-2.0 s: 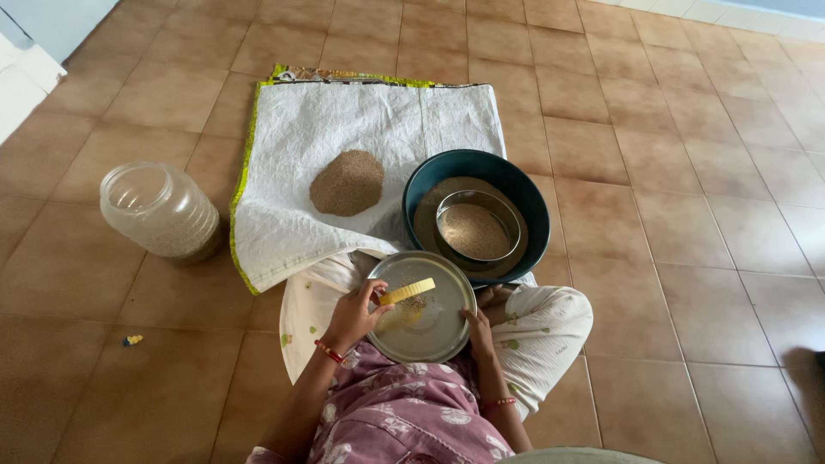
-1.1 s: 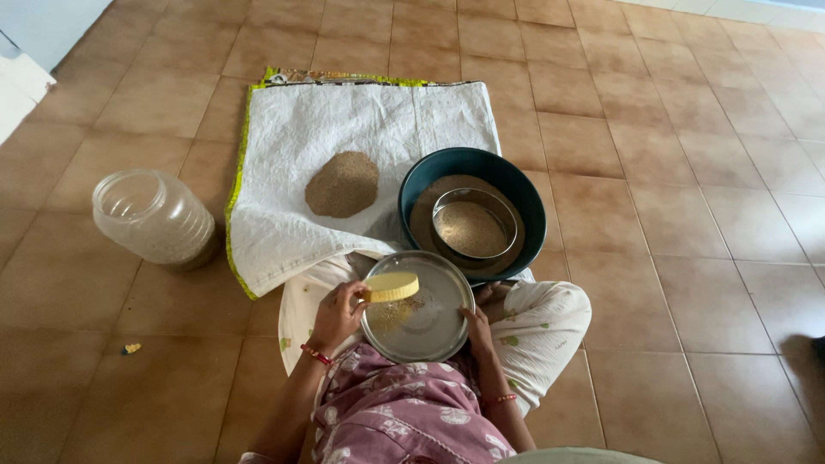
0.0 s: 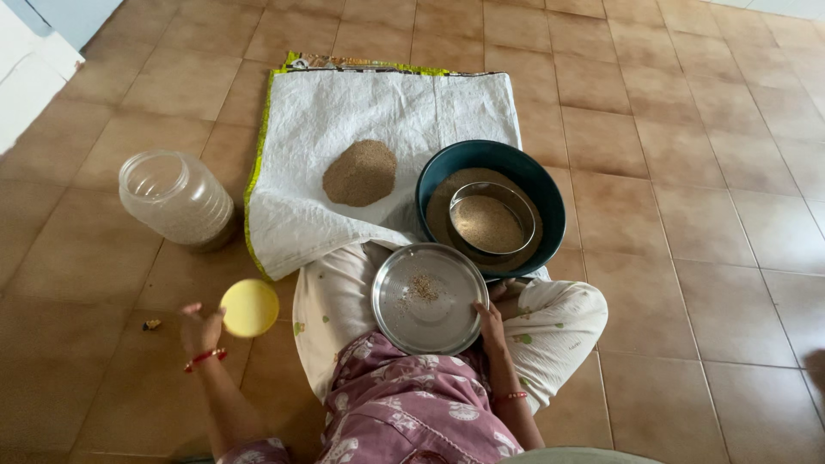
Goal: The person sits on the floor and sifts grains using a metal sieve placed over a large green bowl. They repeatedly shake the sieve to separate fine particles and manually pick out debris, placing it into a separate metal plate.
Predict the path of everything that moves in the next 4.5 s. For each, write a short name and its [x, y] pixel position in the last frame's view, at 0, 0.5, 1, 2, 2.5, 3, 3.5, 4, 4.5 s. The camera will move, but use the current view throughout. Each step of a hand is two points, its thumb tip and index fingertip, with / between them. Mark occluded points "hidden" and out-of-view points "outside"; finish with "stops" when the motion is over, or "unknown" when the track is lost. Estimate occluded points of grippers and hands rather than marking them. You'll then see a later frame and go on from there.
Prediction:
yellow plastic lid: [250, 308] [233, 345] stops
round steel plate: [429, 299] [429, 302] [432, 304] [615, 304] [590, 272] stops
white woven sack with yellow edge: [384, 164] [384, 164] [384, 164] [384, 164] [384, 164] [384, 164] [370, 157] [376, 148] [381, 140]
left hand: [227, 301]/[196, 301] [367, 277]/[361, 284] [373, 283]/[371, 270] [420, 282]/[418, 288] [415, 286]/[414, 289] [377, 265]/[385, 254] [334, 233]/[344, 223] [345, 244]/[341, 236] [378, 187]/[378, 191]
right hand: [477, 297]/[471, 294] [473, 299]/[466, 296] [483, 302]/[476, 300] [628, 335]/[636, 337] [604, 296]/[614, 311] [534, 272]/[540, 265] [515, 290]/[519, 287] [537, 261]/[536, 265] [508, 252]/[511, 249]

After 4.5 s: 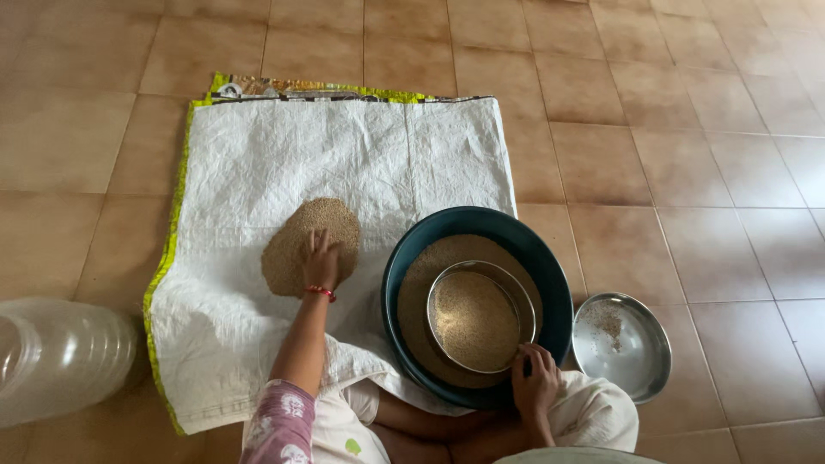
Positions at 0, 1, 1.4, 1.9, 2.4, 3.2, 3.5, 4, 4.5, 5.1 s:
left hand: [341, 246]/[342, 248] [371, 249]/[367, 237] [376, 255]/[374, 248] [375, 258]/[377, 243] [348, 247]/[352, 227] [371, 219]/[361, 202] [360, 202]/[355, 207] [358, 213]/[357, 210] [357, 212]/[353, 217] [565, 302]/[558, 301]
right hand: [521, 352]/[524, 346] [523, 360]/[522, 352] [525, 359]/[523, 352] [524, 360]/[522, 353] [524, 359]/[523, 352] [519, 360]/[518, 353] [517, 361]/[517, 353] [519, 364]/[518, 355] [518, 361]/[516, 354] [504, 358]/[508, 352]

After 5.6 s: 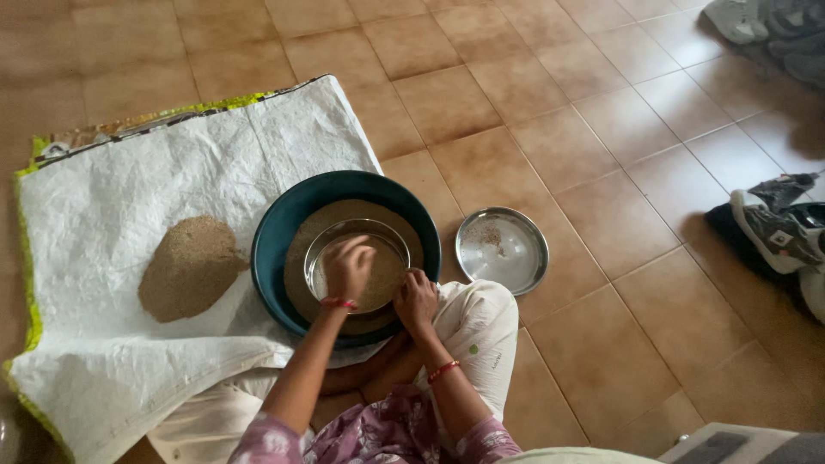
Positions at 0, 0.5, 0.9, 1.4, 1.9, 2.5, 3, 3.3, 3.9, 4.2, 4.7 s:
large green bowl: [346, 258] [356, 259] [358, 278] [357, 276] [343, 265] stops
round metal sieve: [357, 267] [365, 269] [365, 286] [350, 283] stops
white woven sack with yellow edge: [200, 251] [200, 251] [200, 251] [200, 251] [233, 242] [245, 240] [237, 226] [218, 242] stops
left hand: [370, 251]/[368, 250] [315, 320]/[265, 306] [321, 335]/[267, 321] [183, 338]/[177, 325] [86, 304]/[35, 318] [107, 290]/[75, 308] [100, 263]/[65, 272] [176, 265]/[135, 249] [266, 314]/[250, 297] [366, 353]/[360, 330] [364, 371]/[364, 349]
right hand: [401, 286]/[403, 276] [404, 289]/[419, 263] [404, 291]/[423, 264] [416, 280]/[422, 272] [426, 264]/[435, 244] [388, 187]/[403, 183] [392, 181]/[409, 184] [415, 171]/[434, 177] [557, 299]/[571, 290] [611, 307]/[619, 305] [509, 307]/[515, 307]

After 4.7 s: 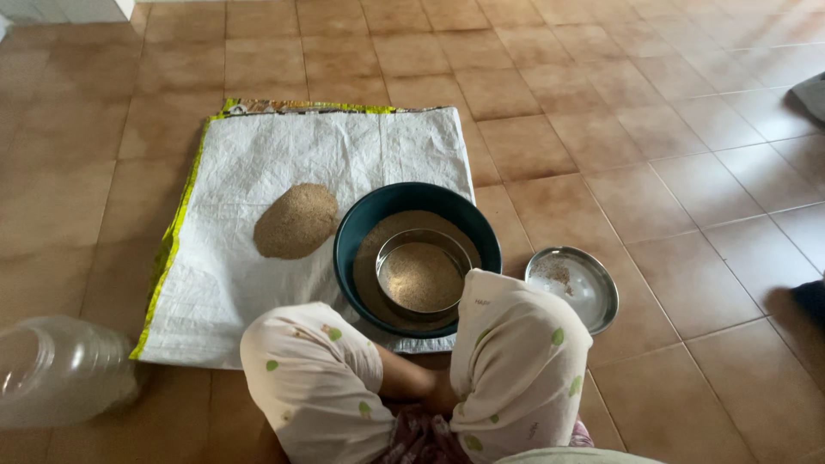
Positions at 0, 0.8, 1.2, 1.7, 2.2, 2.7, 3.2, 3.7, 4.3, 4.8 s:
large green bowl: [418, 259] [412, 253] [409, 259] [406, 242] stops
round metal sieve: [423, 273] [423, 273] [423, 273] [410, 276] [414, 274] [420, 263] [424, 257] [411, 257] [404, 253] [413, 249]
left hand: [421, 354]/[423, 336] [323, 270]/[311, 249] [335, 290]/[315, 260] [371, 271]/[351, 253] [360, 260]/[360, 262] [356, 263]/[362, 260] [356, 264]/[372, 260] [348, 259]/[359, 252] [352, 261]/[356, 250] [353, 265]/[361, 253]
right hand: [570, 316]/[576, 318] [549, 218]/[543, 217] [476, 251]/[486, 222] [447, 271]/[455, 256] [458, 272]/[460, 264] [478, 242]/[460, 242] [475, 241]/[463, 239] [464, 251]/[457, 244] [466, 252]/[451, 246] [474, 242]/[456, 241]

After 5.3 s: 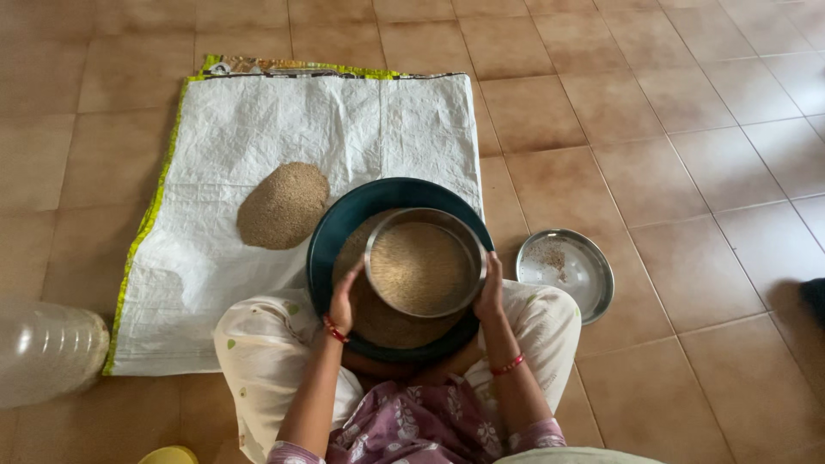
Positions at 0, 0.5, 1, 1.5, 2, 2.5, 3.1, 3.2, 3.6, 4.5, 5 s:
round metal sieve: [425, 263] [426, 263] [425, 268] [426, 264] [417, 265] [396, 264] [397, 265] [429, 265] [420, 265] [419, 269] [430, 271]
left hand: [346, 273]/[358, 257] [349, 270]/[359, 253] [347, 277]/[358, 259] [354, 281]/[361, 259] [348, 278]/[355, 258] [336, 278]/[340, 257] [328, 278]/[342, 264] [349, 280]/[363, 272] [347, 277]/[358, 261] [340, 276]/[359, 262] [348, 276]/[365, 263]
right hand: [493, 255]/[473, 245] [493, 254]/[470, 243] [487, 259]/[472, 249] [490, 261]/[472, 251] [476, 268]/[470, 257] [457, 277]/[456, 253] [469, 266]/[452, 254] [486, 260]/[468, 247] [489, 258]/[471, 246] [482, 263]/[470, 251] [496, 262]/[482, 251]

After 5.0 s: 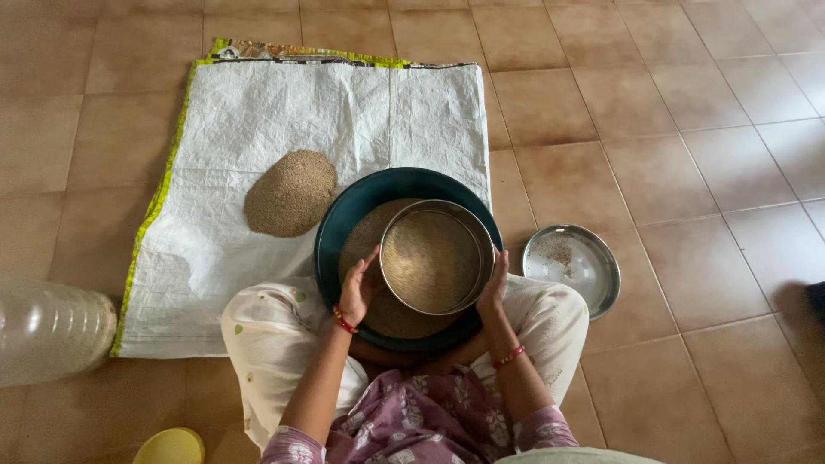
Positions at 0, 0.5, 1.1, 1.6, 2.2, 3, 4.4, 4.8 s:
round metal sieve: [437, 258] [436, 255] [394, 254] [417, 259] [414, 272] stops
left hand: [355, 260]/[372, 247] [354, 260]/[373, 248] [331, 255]/[340, 243] [369, 261]/[358, 243] [371, 262]/[363, 237] [373, 259]/[370, 245] [377, 261]/[372, 265] [373, 261]/[371, 263]
right hand: [504, 252]/[490, 240] [502, 251]/[482, 238] [473, 254]/[456, 244] [466, 275]/[468, 254] [461, 268]/[462, 252] [442, 281]/[445, 256] [426, 247]/[428, 243] [561, 231]/[567, 230]

